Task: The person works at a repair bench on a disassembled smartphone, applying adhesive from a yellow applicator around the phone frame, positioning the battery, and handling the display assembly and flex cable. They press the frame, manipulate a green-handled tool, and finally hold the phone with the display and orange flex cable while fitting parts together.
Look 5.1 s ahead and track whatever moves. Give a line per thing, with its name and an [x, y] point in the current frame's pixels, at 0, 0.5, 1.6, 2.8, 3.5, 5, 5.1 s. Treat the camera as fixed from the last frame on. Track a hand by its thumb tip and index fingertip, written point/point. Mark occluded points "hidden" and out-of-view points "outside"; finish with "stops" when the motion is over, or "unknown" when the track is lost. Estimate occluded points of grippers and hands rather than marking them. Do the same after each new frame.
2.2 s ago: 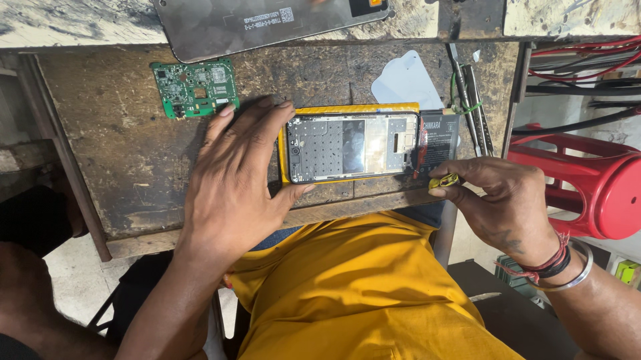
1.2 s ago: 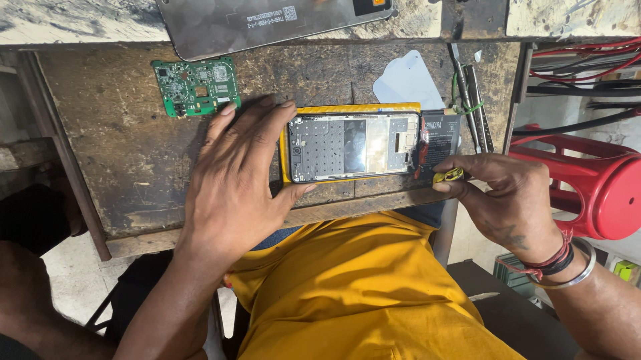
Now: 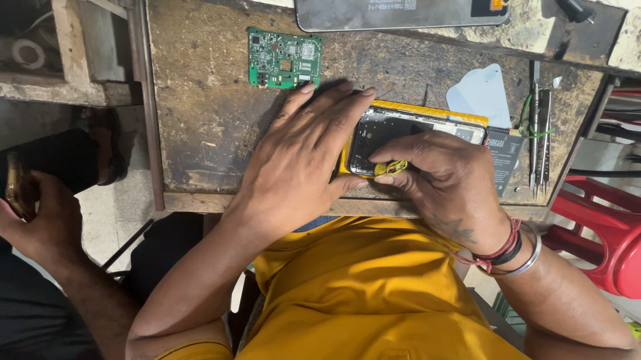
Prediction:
yellow and silver glue tube: [391, 168] [385, 166] [379, 172] [379, 177] [389, 178] [411, 180] [413, 181]
right hand: [378, 179]/[380, 154] [374, 178]/[375, 155] [371, 186]/[372, 161] [381, 189]/[369, 169] [385, 192]/[377, 170] [421, 195]/[403, 175] [424, 195]/[406, 174]

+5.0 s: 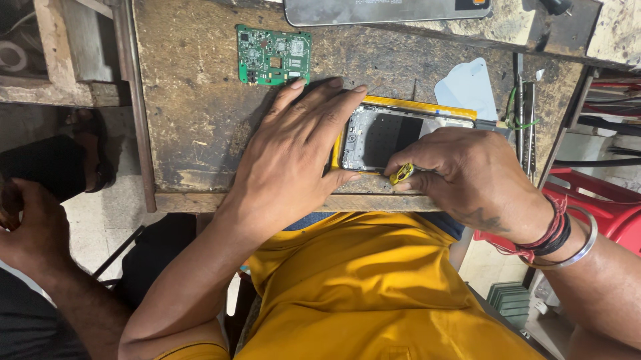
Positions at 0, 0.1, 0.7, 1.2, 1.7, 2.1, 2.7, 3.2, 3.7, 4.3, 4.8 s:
yellow and silver glue tube: [402, 174] [404, 174] [417, 177] [427, 178] [439, 181] [448, 181] [459, 180] [466, 182] [476, 182] [481, 182] [486, 181]
right hand: [412, 188]/[393, 168] [415, 188]/[397, 168] [425, 191]/[408, 173] [434, 193]/[419, 175] [450, 199]/[435, 175] [448, 199]/[441, 170] [457, 201]/[452, 171] [466, 197]/[456, 170] [472, 198]/[467, 169] [478, 198]/[473, 168] [485, 196]/[477, 175]

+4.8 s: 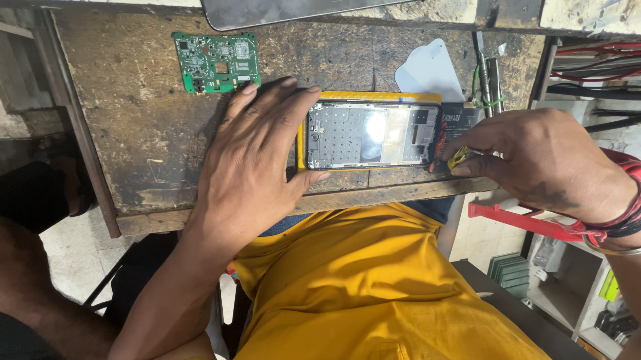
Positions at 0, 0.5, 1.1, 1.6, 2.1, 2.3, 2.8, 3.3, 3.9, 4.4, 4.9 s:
yellow and silver glue tube: [460, 158] [584, 109] outside outside stops
smartphone frame: [372, 134] [376, 138] [383, 132] [385, 139] [389, 151] [390, 165] [364, 190] [302, 200] [302, 199] [308, 196] [308, 192]
display panel with orange flex cable: [303, 7] [303, 7] [303, 7] [303, 7] [303, 7] [303, 7] [303, 7] [303, 7] outside outside outside
left hand: [323, 176]/[309, 90] [327, 180]/[316, 90] [334, 175]/[322, 85] [337, 187]/[325, 92] [349, 207]/[330, 102] [365, 238]/[331, 101] [391, 254]/[372, 137] [328, 256]/[298, 134] [321, 261]/[304, 131] [325, 254]/[313, 135] [328, 250]/[313, 139]
right hand: [458, 173]/[449, 153] [566, 126]/[587, 87] [621, 6]/outside [465, 161]/[510, 100] [417, 185]/[439, 97] [412, 200]/[444, 110] [396, 253]/[424, 144] [377, 81]/outside [330, 17]/outside [355, 38]/outside [318, 33]/outside

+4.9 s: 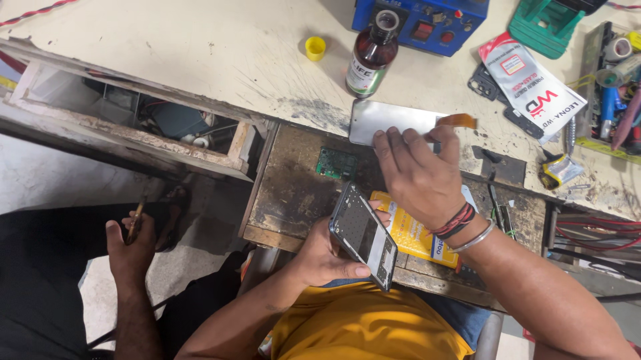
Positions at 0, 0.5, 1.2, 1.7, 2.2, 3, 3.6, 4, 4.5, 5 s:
smartphone frame: [364, 235] [360, 237] [355, 263] [411, 266] [418, 256] [371, 234] [378, 232] stops
display panel with orange flex cable: [403, 127] [407, 130] [458, 198] [449, 239] [444, 223] [578, 232] [528, 245] [528, 245] [517, 251] [488, 252]
left hand: [368, 272]/[374, 209] [364, 273]/[370, 208] [359, 315]/[376, 220] [418, 298]/[423, 230] [429, 285]/[424, 219] [382, 279]/[375, 196] [388, 280]/[386, 196] [389, 280]/[387, 198] [387, 280]/[384, 198] [392, 283]/[387, 198]
right hand: [391, 156]/[383, 132] [391, 169]/[384, 138] [490, 201]/[500, 189] [456, 238]/[463, 212] [464, 266]/[476, 221] [516, 294]/[536, 236] [467, 311]/[491, 243] [460, 304]/[490, 242] [453, 311]/[484, 244] [445, 318]/[482, 240]

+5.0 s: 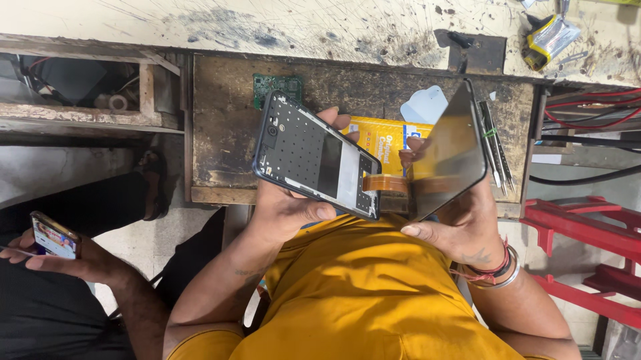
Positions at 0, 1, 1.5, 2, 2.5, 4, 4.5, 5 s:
smartphone frame: [317, 158] [334, 165] [338, 165] [335, 165] [344, 165] [335, 169] [328, 158] [332, 165]
display panel with orange flex cable: [449, 153] [383, 152] [377, 152] [367, 156] [353, 161] [338, 163] [330, 153] [334, 160]
left hand: [333, 213]/[324, 115] [361, 234]/[346, 140] [363, 237]/[351, 140] [362, 235]/[350, 147] [364, 223]/[353, 129] [348, 204]/[345, 126] [323, 169]/[336, 118] [333, 181]/[343, 124]
right hand: [406, 233]/[442, 140] [390, 235]/[416, 132] [388, 237]/[413, 130] [382, 234]/[407, 133] [382, 232]/[405, 138] [382, 242]/[390, 172] [398, 192]/[394, 181] [397, 201]/[393, 195]

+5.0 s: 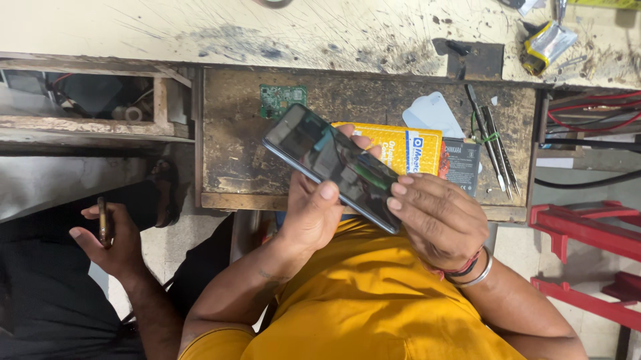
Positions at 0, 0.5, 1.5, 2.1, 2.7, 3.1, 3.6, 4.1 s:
smartphone frame: [335, 171] [352, 184] [379, 234] [393, 240] [405, 234] [397, 232] [405, 237] [384, 197]
display panel with orange flex cable: [337, 166] [356, 179] [380, 235] [394, 246] [404, 241] [398, 237] [405, 246] [383, 204]
left hand: [335, 186]/[345, 131] [368, 216]/[363, 148] [360, 268]/[408, 198] [357, 281]/[412, 229] [383, 242]/[371, 230] [381, 245]/[376, 235] [386, 241]/[379, 231] [358, 200]/[363, 190]
right hand: [399, 205]/[394, 199] [376, 258]/[379, 213] [414, 254]/[412, 181] [427, 234]/[419, 217] [427, 246]/[448, 203] [381, 270]/[391, 231] [438, 269]/[456, 216] [420, 230]/[437, 208]

